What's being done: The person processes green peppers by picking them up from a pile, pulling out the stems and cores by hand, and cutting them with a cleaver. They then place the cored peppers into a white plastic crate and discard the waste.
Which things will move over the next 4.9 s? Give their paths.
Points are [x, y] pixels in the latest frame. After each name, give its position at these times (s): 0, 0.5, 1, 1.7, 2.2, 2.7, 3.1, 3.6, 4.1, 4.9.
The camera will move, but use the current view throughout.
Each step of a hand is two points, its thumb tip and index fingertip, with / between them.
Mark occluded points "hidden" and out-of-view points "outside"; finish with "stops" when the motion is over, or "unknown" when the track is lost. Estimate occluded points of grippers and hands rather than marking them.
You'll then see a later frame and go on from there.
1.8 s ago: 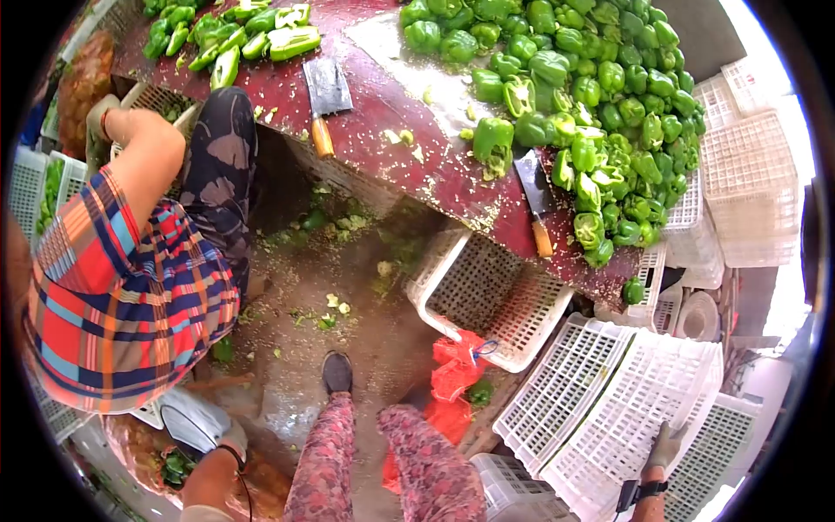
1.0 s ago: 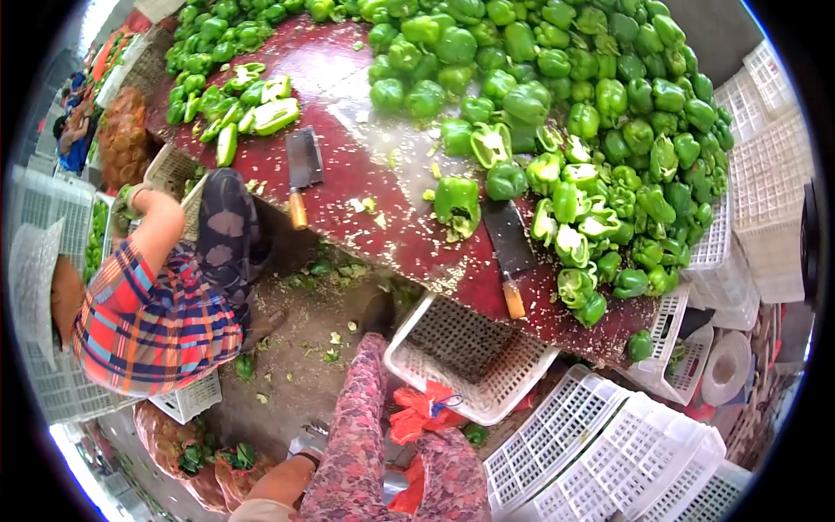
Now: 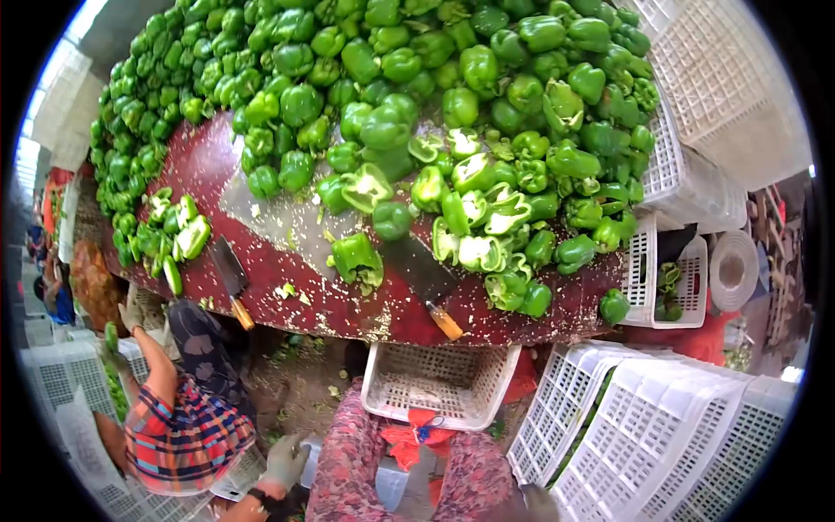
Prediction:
cut green pepper: [506, 288] [506, 288] [506, 288] [457, 381] [433, 407] [438, 411] [430, 406] [433, 398] [407, 383] [416, 393]
left hand: [316, 457]/[308, 437] [286, 514]/[288, 512] [400, 426]/[403, 419] [421, 406]/[438, 394] [403, 446]/[416, 426] [399, 451]/[420, 429] [404, 446]/[416, 428] [407, 393]/[401, 372] [394, 423]/[407, 403] [391, 437]/[409, 424]
right hand: [520, 509]/[532, 493] outside [487, 374]/[496, 357] [461, 377]/[446, 362] [427, 430]/[415, 415] [421, 449]/[419, 420] [407, 442]/[404, 419] [430, 427]/[425, 410] outside [398, 435]/[410, 416]

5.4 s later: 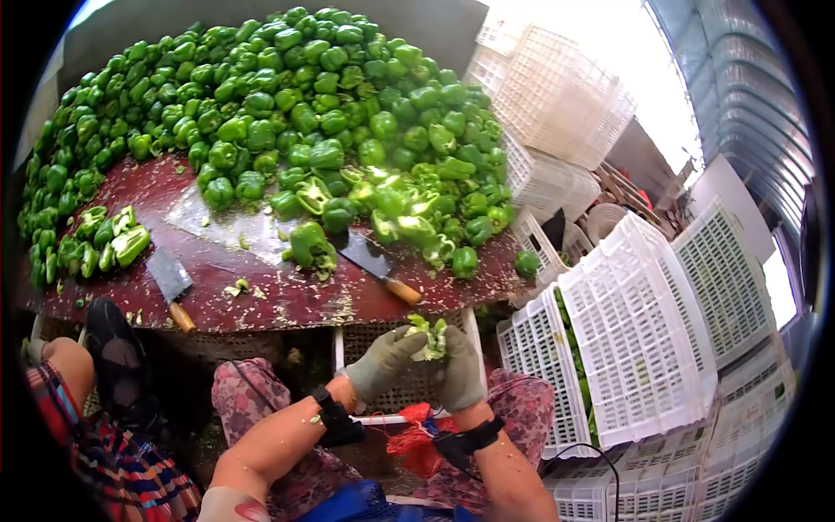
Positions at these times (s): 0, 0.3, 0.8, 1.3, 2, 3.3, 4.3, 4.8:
cut green pepper: [427, 338] [428, 344] [427, 364] hidden hidden hidden hidden hidden
green pepper half: [438, 251] [438, 251] [438, 251] [438, 249] [418, 284] [479, 294] hidden hidden
large broken green pepper: [311, 247] [311, 247] [311, 247] [311, 247] [311, 247] [311, 247] [315, 248] [368, 261]
left hand: [425, 331]/[435, 334] [434, 365]/[420, 341] [431, 382]/[427, 348] [423, 357]/[417, 340] [407, 262]/[410, 265] [422, 290]/[421, 274] [307, 244]/[307, 217] [368, 250]/[378, 246]
right hand: [452, 329]/[434, 328] [432, 335]/[429, 333] [622, 306]/[624, 295] [436, 263]/[442, 246] [438, 259]/[424, 256] [478, 260]/[465, 258] [624, 256]/[639, 237] [354, 290]/[389, 254]

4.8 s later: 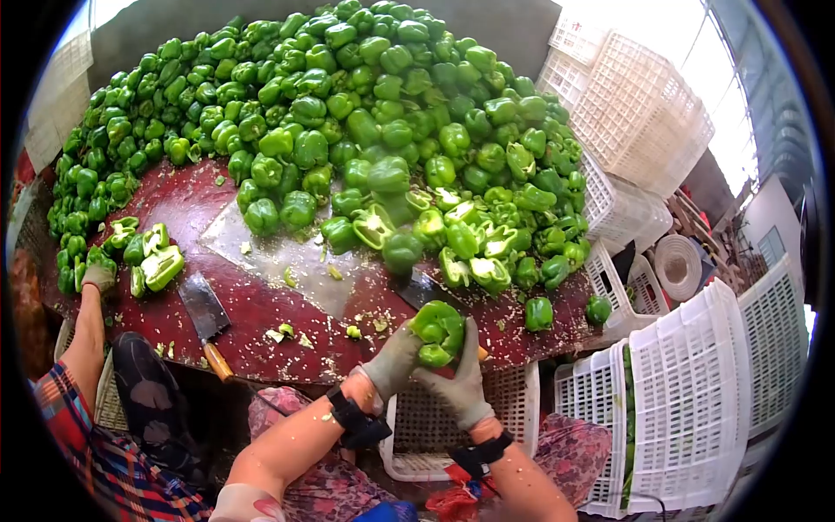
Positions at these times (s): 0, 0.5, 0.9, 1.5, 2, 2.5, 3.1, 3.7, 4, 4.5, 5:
cleaver with wooden handle: [425, 292] [425, 292] [436, 304] [468, 328] [439, 328] [449, 321] [489, 326] [495, 333] stops
large broken green pepper: [437, 333] [448, 332] [425, 337] [426, 336] [426, 339] [431, 344] [430, 334] [467, 398] [474, 422] [491, 451] [497, 478]
left hand: [440, 328]/[451, 316] [441, 326]/[425, 302] [409, 346]/[401, 331] [413, 347]/[409, 328] [414, 349]/[413, 334] [432, 348]/[421, 324] [429, 357]/[421, 332] [460, 428]/[466, 404] [469, 454]/[476, 432] [489, 485]/[493, 460] [504, 453]/[488, 442]
right hand: [418, 370]/[462, 324] [455, 339]/[444, 337] [458, 342]/[465, 321] [494, 373]/[499, 351] [470, 361]/[475, 340] [465, 367]/[473, 351] [504, 371]/[511, 351] [477, 389]/[459, 373] [486, 414]/[477, 394] [505, 440]/[497, 419] [512, 465]/[513, 442]

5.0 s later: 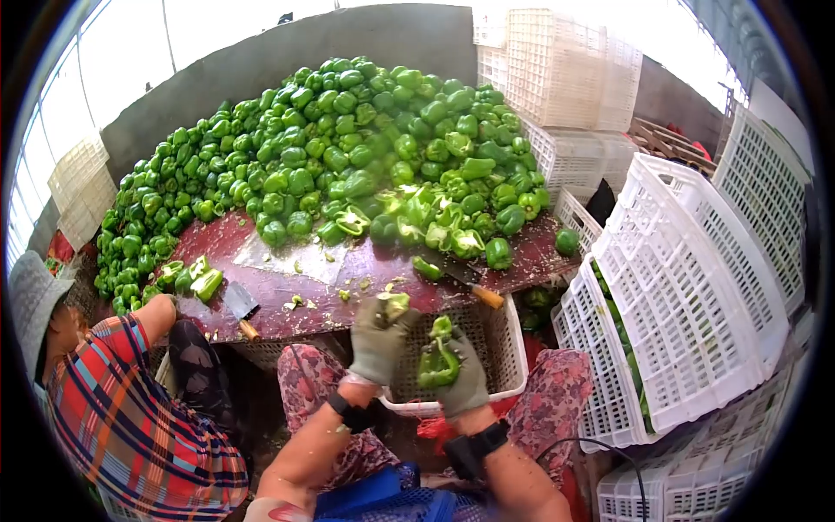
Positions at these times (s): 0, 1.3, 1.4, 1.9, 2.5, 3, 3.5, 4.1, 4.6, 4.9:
large broken green pepper: [438, 359] [414, 267] [421, 269] [445, 296] [449, 324] [692, 222] hidden hidden hidden hidden
green pepper half with white core: [467, 243] [467, 243] [467, 243] [467, 243] [467, 243] [467, 243] [463, 242] [440, 245] [382, 299] [389, 317]
left hand: [420, 317]/[404, 307] [440, 281]/[431, 264] [434, 285]/[423, 270] [446, 303]/[446, 291] [447, 333]/[449, 331] [449, 363]/[437, 347] [443, 324]/[436, 319] [413, 268]/[406, 267] [366, 282]/[374, 280] [374, 300]/[384, 297]
right hand: [447, 344]/[446, 324] [473, 301]/[482, 290] [470, 297]/[479, 287] [447, 296]/[430, 287] [458, 308]/[457, 291] [681, 207]/[706, 196] [463, 251]/[469, 232] [426, 254]/[440, 225] [365, 312]/[373, 288] [372, 331]/[373, 308]

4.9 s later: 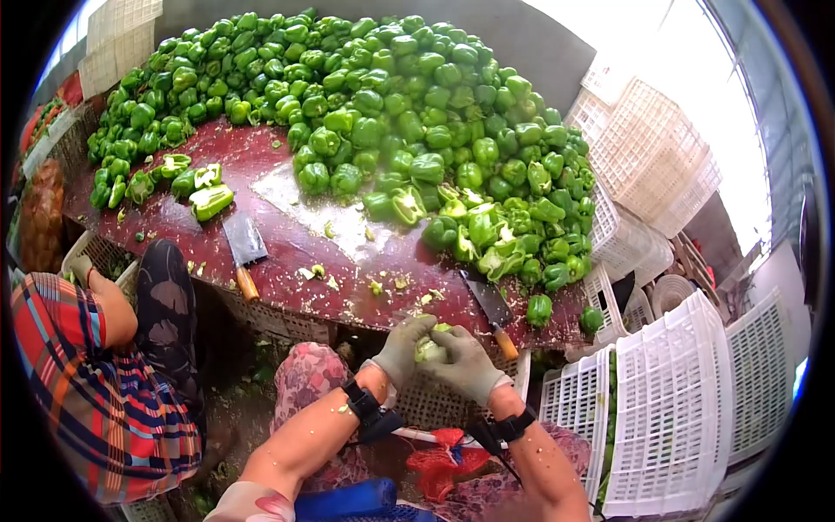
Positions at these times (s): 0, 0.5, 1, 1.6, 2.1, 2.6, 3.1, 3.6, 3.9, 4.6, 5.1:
green pepper half with white core: [433, 345] [438, 349] [457, 353] [473, 361] [461, 372] [725, 388] hidden hidden hidden hidden hidden
left hand: [429, 324]/[438, 323] [427, 325]/[429, 325] [438, 333]/[440, 332] [430, 361]/[442, 345] [449, 340]/[477, 342] [447, 339]/[449, 343] [456, 347]/[452, 355] [456, 348]/[447, 359] [456, 352]/[451, 362] [478, 362]/[467, 374] [484, 365]/[473, 381]
right hand: [425, 365]/[431, 336] [444, 348]/[461, 335] [496, 357]/[477, 355] [490, 374]/[511, 345] [507, 382]/[514, 351] [706, 349]/[729, 330] [520, 389]/[524, 386] [486, 406]/[487, 401] [495, 385]/[494, 382] [520, 366]/[522, 360] [506, 355]/[506, 349]

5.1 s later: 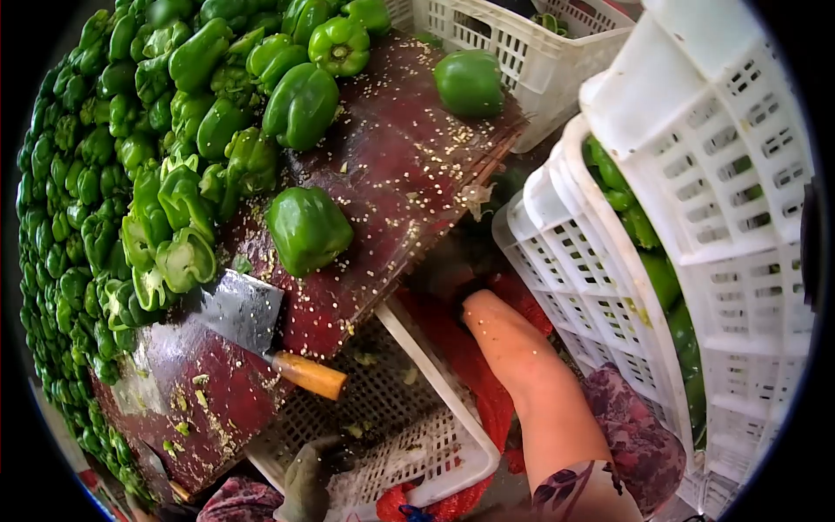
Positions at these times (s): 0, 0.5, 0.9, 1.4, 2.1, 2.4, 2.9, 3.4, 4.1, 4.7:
whole green pepper: hidden hidden [443, 386] outside hidden hidden hidden hidden hidden hidden
hollow green pepper half: [185, 260] [185, 260] [185, 260] [185, 260] [185, 260] [185, 260] [185, 260] [174, 261] [136, 430] [154, 412]
left hand: [308, 450]/[343, 439] [288, 478]/[321, 464] outside/[313, 512] outside outside outside [175, 507]/[181, 473] [174, 448]/[181, 423] [120, 430]/[132, 411] [131, 420]/[148, 403]
right hand: [408, 257]/[405, 241] [415, 279]/[403, 258] [425, 414]/[421, 353] outside outside/[210, 503] unknown

